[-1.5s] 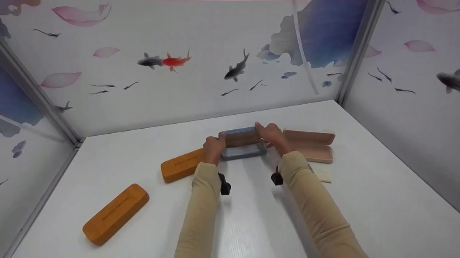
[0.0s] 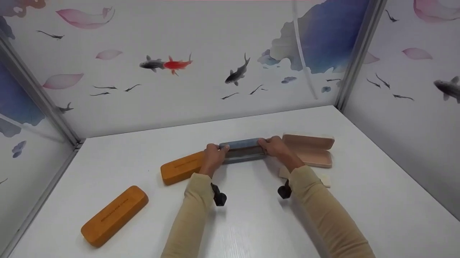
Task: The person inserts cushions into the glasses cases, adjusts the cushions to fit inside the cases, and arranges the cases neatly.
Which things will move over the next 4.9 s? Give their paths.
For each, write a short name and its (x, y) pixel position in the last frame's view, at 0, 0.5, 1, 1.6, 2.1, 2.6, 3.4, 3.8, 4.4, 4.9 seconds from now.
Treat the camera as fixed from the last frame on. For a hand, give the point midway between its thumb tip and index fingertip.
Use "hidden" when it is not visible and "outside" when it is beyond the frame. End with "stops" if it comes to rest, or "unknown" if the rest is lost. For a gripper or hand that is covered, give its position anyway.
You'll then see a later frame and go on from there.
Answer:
left hand: (230, 150) (230, 153) (232, 155) (231, 154) (226, 154) (227, 147) (253, 141) (269, 132) (278, 137) (285, 156)
right hand: (265, 145) (264, 148) (265, 146) (265, 147) (265, 147) (268, 145) (295, 138) (310, 134) (326, 133) (326, 150)

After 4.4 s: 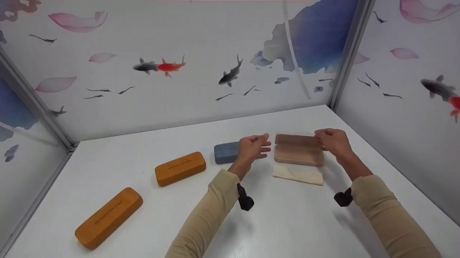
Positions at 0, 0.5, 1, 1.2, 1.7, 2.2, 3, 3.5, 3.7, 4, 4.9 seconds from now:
cream cloth cushion: (298, 174) (298, 174) (297, 175) (297, 175) (296, 155) (300, 151) (300, 154) stops
left hand: (271, 136) (278, 155) (279, 174) (279, 174) (279, 154) (282, 150) (282, 148) (278, 133) (280, 130) (285, 132) (283, 139)
right hand: (318, 132) (318, 149) (319, 177) (317, 176) (318, 158) (322, 147) (321, 150) (328, 137) (328, 132) (327, 133) (324, 140)

